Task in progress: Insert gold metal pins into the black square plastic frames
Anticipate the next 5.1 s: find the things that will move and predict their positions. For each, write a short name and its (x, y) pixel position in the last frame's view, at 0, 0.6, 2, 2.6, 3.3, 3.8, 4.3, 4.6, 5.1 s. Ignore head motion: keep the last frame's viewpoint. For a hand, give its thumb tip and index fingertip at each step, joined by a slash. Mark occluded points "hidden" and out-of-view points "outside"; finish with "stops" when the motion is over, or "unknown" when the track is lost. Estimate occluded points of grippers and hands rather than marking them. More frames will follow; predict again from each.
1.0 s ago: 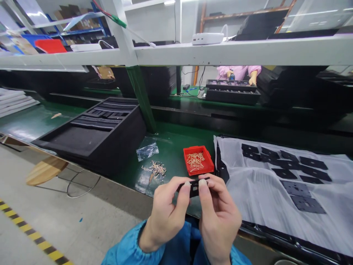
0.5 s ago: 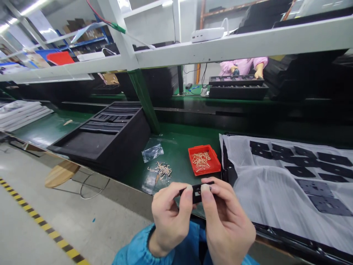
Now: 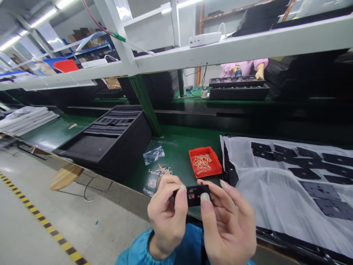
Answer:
black square plastic frame: (193, 195) (193, 204) (192, 262) (210, 262) (209, 264) (191, 131) hidden hidden hidden
left hand: (182, 189)/(188, 197) (181, 196)/(189, 214) outside outside outside (194, 123)/(191, 120) (157, 165)/(156, 162) (155, 171)/(155, 168) (156, 176)/(164, 175)
right hand: (202, 201)/(219, 184) (209, 203)/(208, 195) outside (221, 263)/outside outside (191, 205)/(190, 210) (193, 203)/(192, 204) (194, 204)/(194, 205) (168, 183)/(166, 190)

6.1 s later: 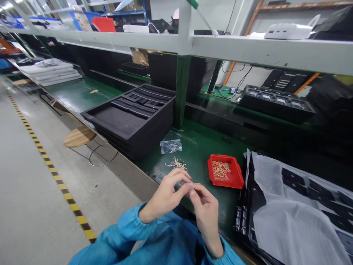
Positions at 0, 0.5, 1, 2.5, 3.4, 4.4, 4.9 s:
black square plastic frame: (294, 185) (294, 185) (294, 185) (216, 191) (216, 203) (221, 218) (230, 227)
gold metal pin: (191, 187) (206, 194) (223, 201) (229, 197) (224, 201) hidden hidden
left hand: (193, 184)/(193, 188) (181, 167)/(192, 137) (230, 179)/(232, 155) (218, 190)/(216, 185) (224, 207)/(228, 204) (216, 204)/(217, 220) (224, 225)/(237, 231)
right hand: (189, 188)/(185, 190) (225, 189)/(225, 182) (231, 200)/(221, 203) (232, 205)/(229, 203) (228, 205)/(225, 206) (239, 212)/(243, 209) (240, 225)/(236, 229)

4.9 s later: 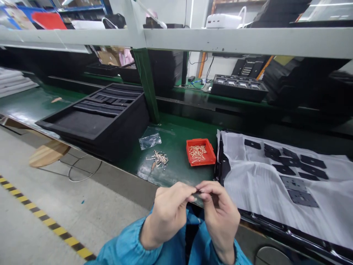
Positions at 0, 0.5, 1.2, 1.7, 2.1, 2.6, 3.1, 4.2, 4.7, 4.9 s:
black square plastic frame: (197, 194) (196, 215) (185, 181) (178, 112) hidden hidden hidden hidden hidden hidden
gold metal pin: hidden hidden hidden hidden hidden (151, 162) (151, 164) (165, 176) (198, 163) hidden
left hand: (188, 192)/(198, 193) (197, 212)/(201, 215) (175, 168)/(184, 170) (183, 116)/(181, 113) (150, 159)/(148, 156) (152, 159)/(149, 158) (148, 162)/(149, 164) (164, 177)/(169, 174) (142, 144)/(160, 135) (162, 160)/(175, 134)
right hand: (202, 189)/(199, 193) (211, 220)/(213, 215) (210, 202)/(206, 201) (182, 188)/(179, 192) (179, 192)/(179, 194) (171, 188)/(172, 192) (160, 184)/(161, 189) (166, 176)/(164, 179) (195, 170)/(194, 169) (194, 164)/(193, 161)

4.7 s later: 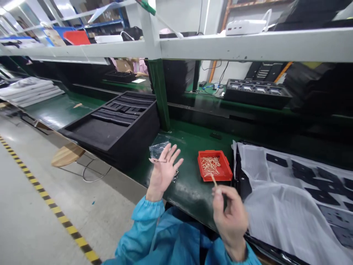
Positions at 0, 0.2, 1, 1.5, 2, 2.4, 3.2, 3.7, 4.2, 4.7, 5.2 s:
black square plastic frame: (276, 160) (276, 160) (276, 160) (260, 127) (219, 186) (214, 191) (212, 195) (209, 196) (214, 209) (225, 224) outside
gold metal pin: (214, 181) hidden hidden hidden (223, 186) (218, 190) hidden hidden hidden hidden hidden
left hand: (155, 158)/(172, 147) (175, 178)/(188, 146) (300, 156)/(296, 149) (262, 130)/(257, 128) (229, 191)/(226, 186) (222, 194)/(222, 192) (210, 186)/(213, 193) (199, 186)/(206, 197) (206, 196)/(212, 209) (216, 229)/(227, 228) outside
right hand: (210, 189)/(209, 187) (209, 181)/(207, 176) (212, 200)/(204, 201) (211, 208)/(207, 208) (230, 189)/(225, 190) (223, 191)/(219, 191) (219, 194)/(216, 194) (224, 207)/(240, 192) (243, 213)/(245, 199) (237, 224)/(233, 230) outside

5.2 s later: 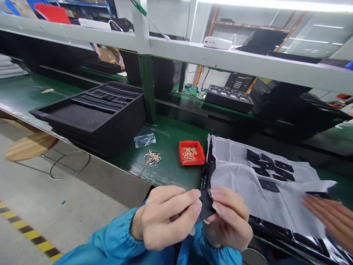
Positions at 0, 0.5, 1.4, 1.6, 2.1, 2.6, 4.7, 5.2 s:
black square plastic frame: (203, 205) (210, 207) hidden hidden hidden hidden hidden hidden
gold metal pin: hidden hidden hidden hidden (154, 152) (166, 169) hidden hidden
left hand: (192, 214)/(200, 217) (198, 215)/(207, 214) (157, 146)/(157, 143) (153, 153)/(153, 149) (157, 152)/(157, 151) (163, 166)/(164, 168) (273, 186)/(273, 177) (275, 190)/(278, 185)
right hand: (209, 213)/(212, 210) (218, 206)/(212, 213) (179, 190)/(176, 192) (177, 190)/(175, 191) (173, 182)/(171, 185) (168, 173)/(166, 175) unknown

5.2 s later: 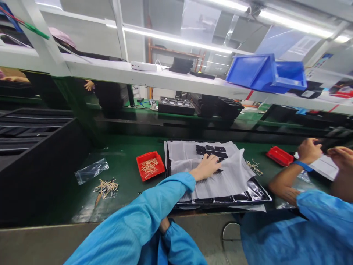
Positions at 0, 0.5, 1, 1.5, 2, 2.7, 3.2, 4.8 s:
black square plastic frame: (217, 170) (181, 182) (122, 201) (116, 206) (111, 209) (112, 212) (115, 215) (141, 224)
gold metal pin: hidden hidden (126, 196) (119, 200) (114, 203) hidden hidden hidden

